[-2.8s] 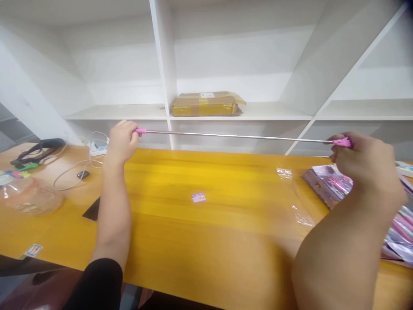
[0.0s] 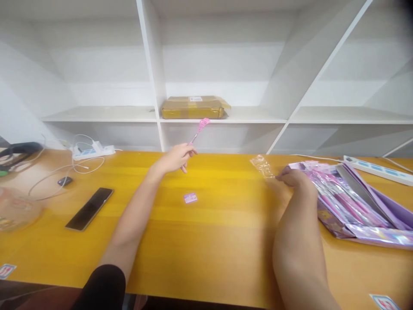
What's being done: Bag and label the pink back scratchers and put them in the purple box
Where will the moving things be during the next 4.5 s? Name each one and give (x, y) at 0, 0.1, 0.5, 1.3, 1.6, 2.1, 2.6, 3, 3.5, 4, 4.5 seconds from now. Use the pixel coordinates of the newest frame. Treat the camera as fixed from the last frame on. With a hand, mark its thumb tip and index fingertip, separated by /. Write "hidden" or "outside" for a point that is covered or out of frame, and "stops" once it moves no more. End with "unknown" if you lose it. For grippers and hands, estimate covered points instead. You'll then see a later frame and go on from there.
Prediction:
pink telescopic back scratcher: (192, 141) (193, 142) (211, 156) (219, 143) (251, 132) (232, 154) (236, 158) (233, 155) (229, 156) (221, 156) (205, 147)
clear plastic bag: (270, 175) (267, 167) (237, 168) (195, 140) (159, 127) (130, 118) (150, 135) (166, 135) (163, 129) (156, 126) (162, 128)
left hand: (190, 155)/(198, 157) (194, 155)/(199, 158) (221, 169)/(220, 167) (219, 156)/(221, 164) (198, 135)/(199, 139) (188, 132)/(183, 137) (192, 133)/(188, 140) (197, 134)/(193, 142) (201, 137)/(199, 141) (212, 146)/(208, 147) (199, 137)/(198, 139)
right hand: (269, 167)/(281, 173) (267, 159)/(275, 166) (241, 147)/(246, 149) (218, 137)/(218, 145) (251, 125)/(241, 135) (232, 153)/(228, 166) (237, 157)/(235, 174) (236, 154)/(235, 169) (229, 155)/(218, 146) (223, 158)/(232, 123) (219, 152)/(234, 120)

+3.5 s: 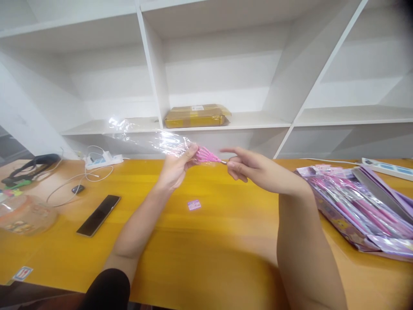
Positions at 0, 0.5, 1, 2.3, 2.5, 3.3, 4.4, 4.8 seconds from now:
pink telescopic back scratcher: (227, 163) (219, 163) (204, 154) (179, 146) (179, 146) (185, 146) (188, 149) (190, 149)
clear plastic bag: (161, 140) (156, 137) (162, 139) (170, 142) (174, 144) (183, 145) (181, 143) (181, 140)
left hand: (198, 146)/(198, 149) (209, 153)/(207, 155) (197, 145)/(197, 147) (204, 151)/(206, 154) (208, 153)/(209, 157) (208, 153)/(206, 157) (211, 172)/(214, 179) (212, 176)/(214, 185)
right hand: (226, 162)/(217, 153) (221, 165)/(230, 130) (217, 159)/(232, 127) (211, 160)/(213, 134) (206, 161)/(209, 135) (210, 164)/(205, 149) (206, 163)/(199, 150) (213, 165)/(196, 149)

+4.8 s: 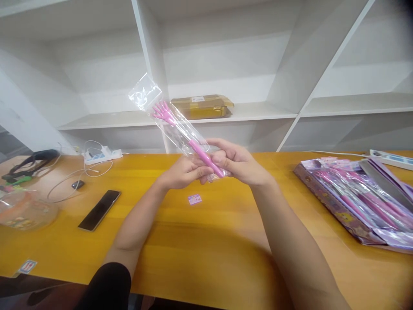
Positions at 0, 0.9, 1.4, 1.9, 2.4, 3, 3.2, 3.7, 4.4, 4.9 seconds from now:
pink telescopic back scratcher: (190, 142) (190, 214) (195, 211) (188, 224) (186, 227) (194, 256) (195, 258) (195, 259) (195, 259) (197, 267)
clear plastic bag: (181, 132) (188, 207) (193, 204) (186, 217) (184, 221) (193, 250) (194, 251) (195, 252) (194, 253) (196, 261)
small purple label card: (195, 199) (195, 199) (195, 199) (194, 200) (204, 206) (213, 209) (210, 209) (211, 214) (220, 218) (219, 212)
left hand: (214, 171)/(216, 180) (196, 236)/(204, 250) (191, 222)/(192, 235) (181, 197)/(183, 203) (175, 189)/(177, 190) (188, 206)/(186, 208) (189, 208)/(189, 204) (191, 212)/(189, 197) (191, 212)/(190, 199) (194, 219)/(194, 212)
right hand: (215, 158)/(197, 142) (197, 231)/(186, 230) (198, 226)/(188, 220) (204, 211)/(196, 200) (208, 211)/(203, 199) (221, 216)/(210, 201) (219, 211)/(208, 203) (210, 223)/(207, 201) (221, 225)/(216, 210) (215, 214)/(217, 214)

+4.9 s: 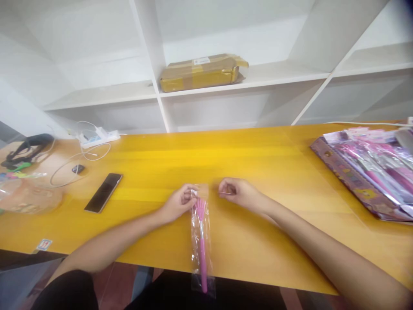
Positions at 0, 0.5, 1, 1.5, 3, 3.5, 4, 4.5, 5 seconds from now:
pink telescopic back scratcher: (203, 243) (203, 248) (210, 254) (210, 257) (210, 253) stops
clear plastic bag: (202, 238) (202, 243) (209, 248) stops
small purple label card: (225, 192) (212, 203) (212, 197) (221, 184) (211, 183) (208, 185) (205, 190) (203, 196) (203, 197)
left hand: (198, 199)/(199, 192) (199, 203)/(199, 188) (202, 210)/(202, 181) (203, 214)/(210, 188) (190, 196)/(205, 185) (188, 194)/(204, 185) (187, 192)/(203, 184) stops
right hand: (220, 194)/(222, 193) (213, 201)/(210, 202) (210, 198)/(210, 198) (213, 187)/(216, 187) (214, 186)/(219, 178) (213, 187)/(211, 180) (212, 190)/(204, 185) (212, 195)/(202, 189) (214, 196)/(203, 190)

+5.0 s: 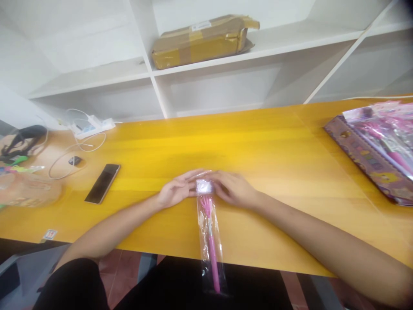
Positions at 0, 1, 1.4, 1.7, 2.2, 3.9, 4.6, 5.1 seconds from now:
pink telescopic back scratcher: (211, 240) (211, 242) (210, 243) (209, 244) (209, 246) (210, 246) outside hidden
clear plastic bag: (210, 236) (210, 238) (210, 239) (208, 239) (208, 240) (208, 240) outside hidden
left hand: (188, 184)/(205, 170) (193, 190)/(207, 173) (198, 187)/(205, 182) (203, 191)/(206, 186) (204, 194)/(205, 190) (205, 208)/(207, 190) (198, 190)/(206, 187) (198, 195)/(207, 188)
right hand: (215, 185)/(204, 179) (214, 180)/(212, 168) (211, 191)/(204, 187) (211, 194)/(202, 191) (213, 196)/(203, 195) (209, 226)/(216, 233) outside (390, 139)/(396, 147)

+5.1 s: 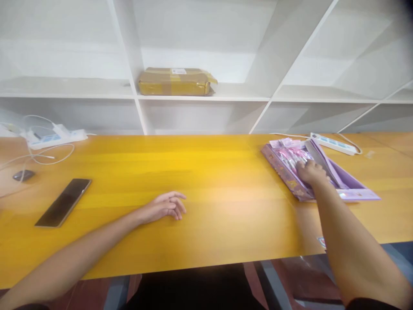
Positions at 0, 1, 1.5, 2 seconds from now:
bunch of bagged pink back scratchers: (296, 158) (297, 166) (298, 165) (328, 158)
left hand: (177, 205)/(185, 199) (183, 212)/(185, 211) (183, 214)/(184, 215) (182, 212)/(184, 215)
right hand: (293, 162)/(296, 167) (283, 160)/(309, 160) (283, 165)/(302, 163) (308, 161)/(321, 161)

